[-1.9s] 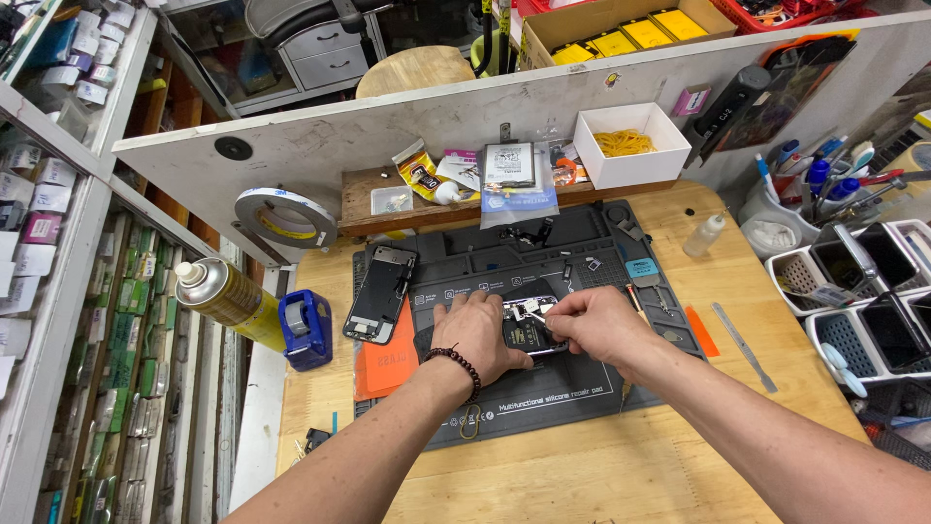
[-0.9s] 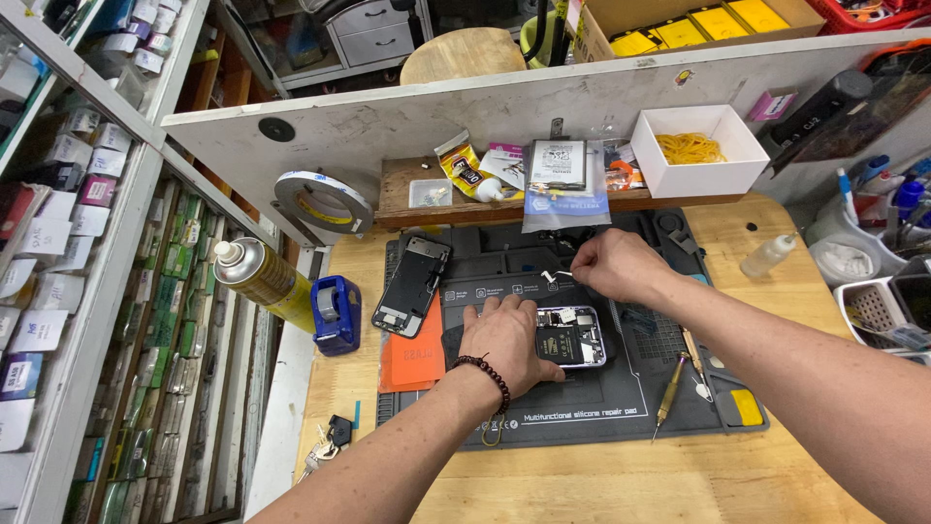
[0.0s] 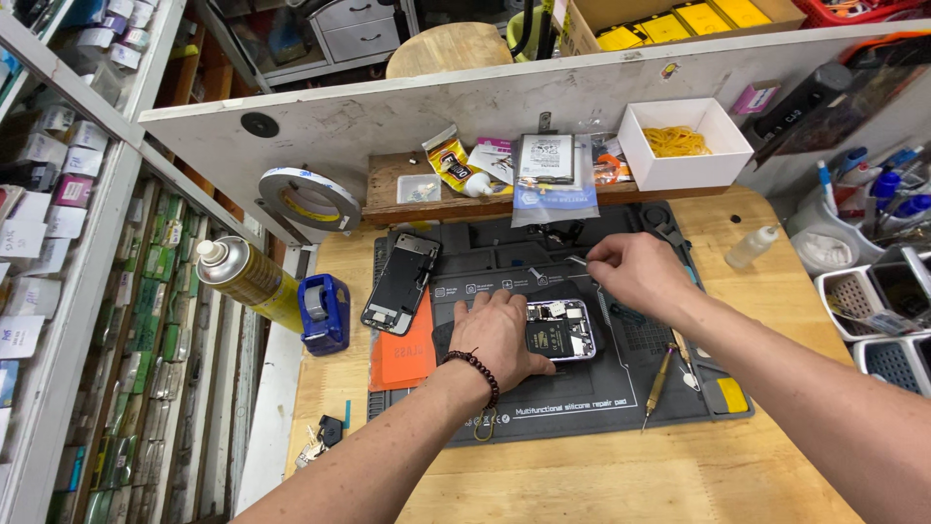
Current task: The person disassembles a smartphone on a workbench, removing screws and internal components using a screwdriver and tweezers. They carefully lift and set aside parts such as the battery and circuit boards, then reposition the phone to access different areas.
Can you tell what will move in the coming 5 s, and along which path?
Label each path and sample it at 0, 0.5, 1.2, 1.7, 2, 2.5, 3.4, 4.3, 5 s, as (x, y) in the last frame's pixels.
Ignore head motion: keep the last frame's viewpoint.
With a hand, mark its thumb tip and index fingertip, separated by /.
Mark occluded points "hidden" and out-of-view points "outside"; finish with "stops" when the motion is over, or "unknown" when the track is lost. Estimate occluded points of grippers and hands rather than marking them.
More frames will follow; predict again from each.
silver tweezers: (582, 262) (574, 322) (572, 315) (572, 327) (577, 320) (572, 321) (574, 317) (563, 319) (559, 320)
right hand: (592, 270)/(593, 261) (566, 330)/(571, 314) (568, 324)/(574, 312) (569, 333)/(571, 320) (571, 322)/(576, 312) (572, 329)/(574, 316) (575, 322)/(577, 316) (566, 327)/(567, 316) (562, 328)/(564, 318)

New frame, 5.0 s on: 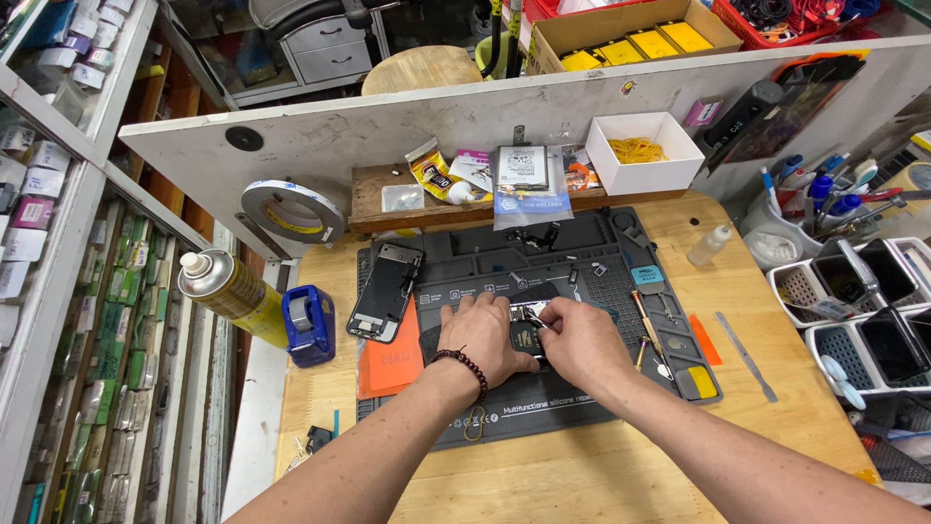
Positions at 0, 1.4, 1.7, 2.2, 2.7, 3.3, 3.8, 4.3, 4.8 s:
silver tweezers: (540, 323) (538, 325) (535, 325) (539, 326) (539, 324) (542, 324) (547, 323) (564, 315) (553, 311)
right hand: (543, 331)/(544, 322) (543, 337)/(548, 332) (536, 337)/(543, 332) (540, 342)/(544, 338) (548, 335)/(550, 327) (548, 331)/(547, 327) (554, 333)/(553, 324) (567, 318)/(568, 316) (559, 317)/(561, 316)

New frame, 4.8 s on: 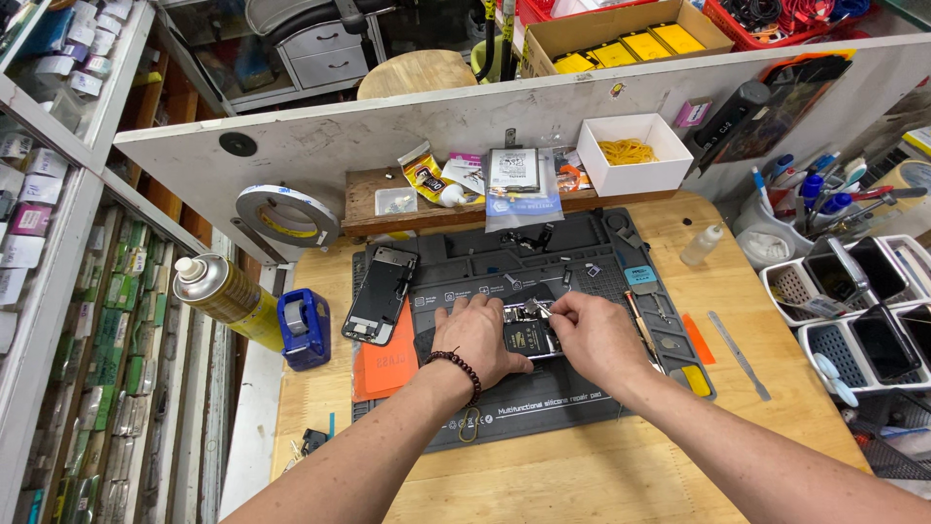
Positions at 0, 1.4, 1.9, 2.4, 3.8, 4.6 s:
silver tweezers: (548, 311) (602, 276) (540, 277) (545, 276) (571, 330) (561, 342)
small phone camera module: (541, 309) (581, 267) (520, 275) hidden hidden hidden
right hand: (554, 318)/(557, 316) (601, 277)/(597, 278) (542, 282)/(541, 284) (551, 279)/(550, 276) (574, 342)/(576, 331) (565, 352)/(567, 341)

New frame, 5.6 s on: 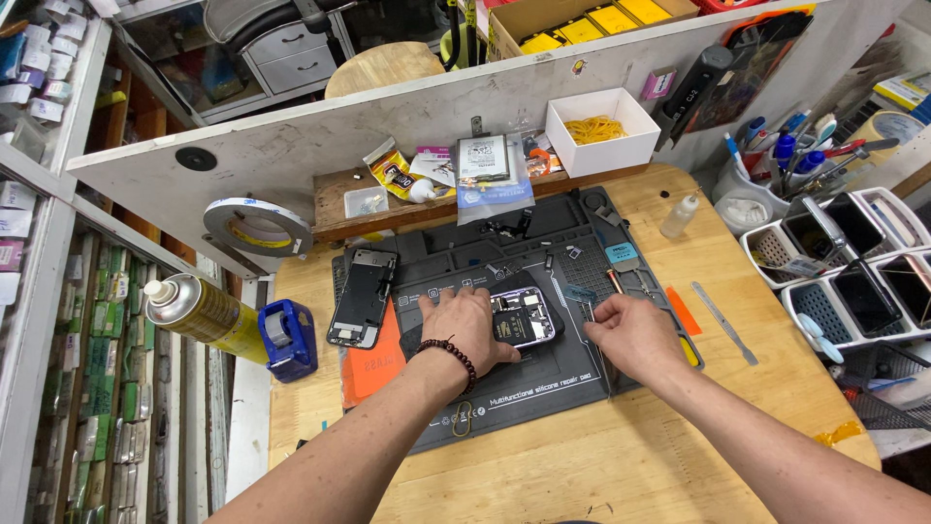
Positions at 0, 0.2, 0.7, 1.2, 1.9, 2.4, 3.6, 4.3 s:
opened smartphone body: (502, 322) (502, 322) (502, 321) (502, 321) (501, 322) (501, 323) (496, 324) (473, 327)
silver tweezers: (595, 327) (593, 344) (588, 352) stops
copper-colored screwdriver: (617, 284) (617, 284) (617, 284) (602, 279) (587, 274) (655, 316) (650, 312) hidden
left hand: (518, 364)/(480, 309) (517, 365)/(481, 310) (519, 364)/(481, 311) (517, 363)/(480, 308) (519, 363)/(480, 311) (517, 362)/(480, 314) (506, 374)/(471, 293) (590, 311)/(566, 276)
right hand: (587, 329)/(599, 323) (583, 323)/(599, 322) (666, 295)/(666, 290) (611, 279)/(616, 270) (581, 280)/(587, 246) (644, 291)/(653, 262) (559, 310)/(559, 305) (611, 297)/(613, 291)

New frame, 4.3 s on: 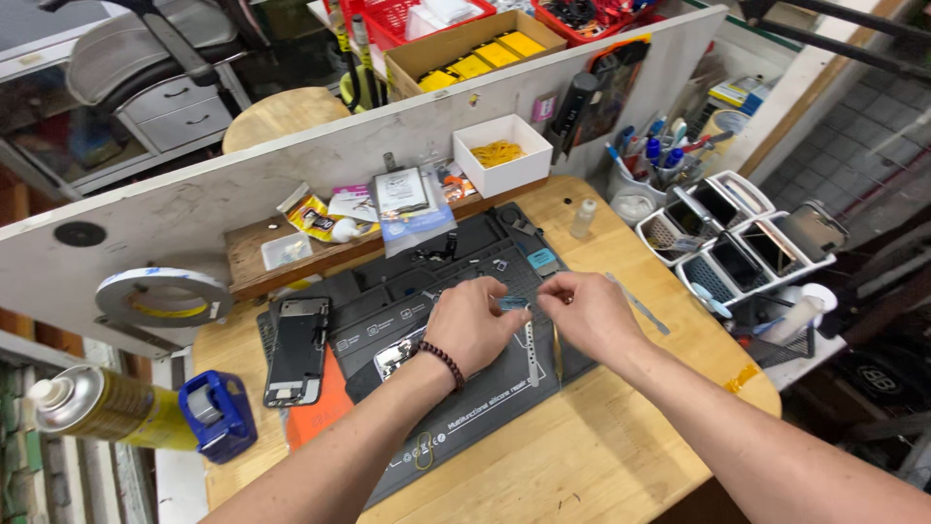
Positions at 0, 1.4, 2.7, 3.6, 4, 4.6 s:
opened smartphone body: (417, 352) (417, 352) (455, 340) stops
gold precision screwdriver: hidden (662, 178) (533, 286) (495, 291) (495, 289) (468, 299)
left hand: (528, 319)/(500, 290) (638, 218)/(635, 231) (482, 352)/(456, 317) (479, 372)/(435, 329) stops
right hand: (544, 302)/(544, 296) (652, 189)/(658, 180) (524, 283)/(532, 267) (491, 288)/(493, 277) (491, 287)/(495, 278) (469, 297)/(470, 289)

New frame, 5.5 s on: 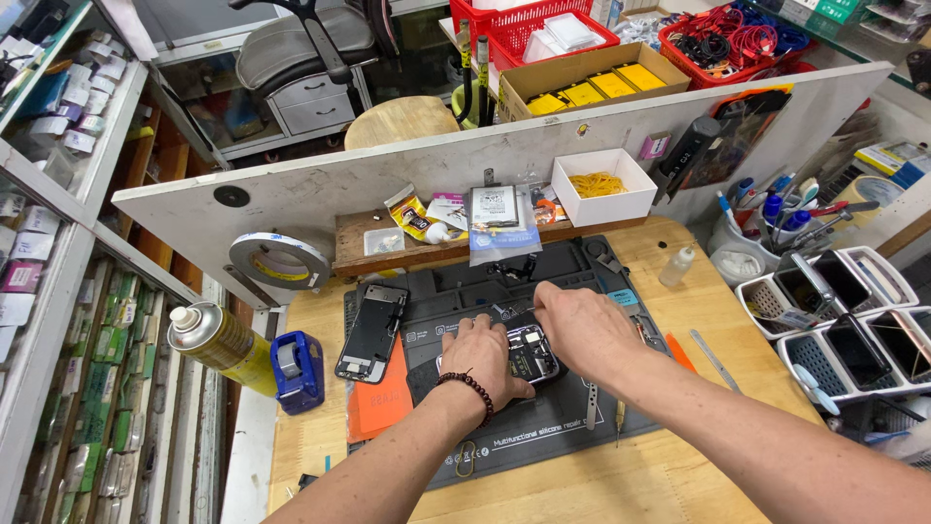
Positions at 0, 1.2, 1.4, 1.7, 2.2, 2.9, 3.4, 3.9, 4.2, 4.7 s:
opened smartphone body: (514, 358) (513, 358) (512, 359) (511, 358) (502, 363) (494, 369) (494, 369) (494, 369) (498, 369) (510, 359)
gold precision screwdriver: (534, 310) (541, 308) (539, 311) (561, 317) (575, 309) (578, 309) (589, 319) (589, 318) (584, 321) (574, 329)
left hand: (531, 399)/(498, 345) (532, 397)/(496, 346) (531, 398)/(496, 350) (531, 397)/(495, 347) (525, 361)/(504, 321) (432, 312)/(427, 300) (444, 325)/(437, 309) (427, 313)/(435, 310) (494, 345)/(474, 317) (529, 401)/(497, 348)
right hand: (539, 314)/(548, 308) (548, 317)/(548, 304) (549, 319)/(546, 306) (558, 315)/(554, 302) (567, 310)/(566, 295) (569, 305)/(571, 295) (579, 315)/(581, 304) (580, 314)/(582, 302) (575, 325)/(573, 305) (568, 328)/(564, 312)

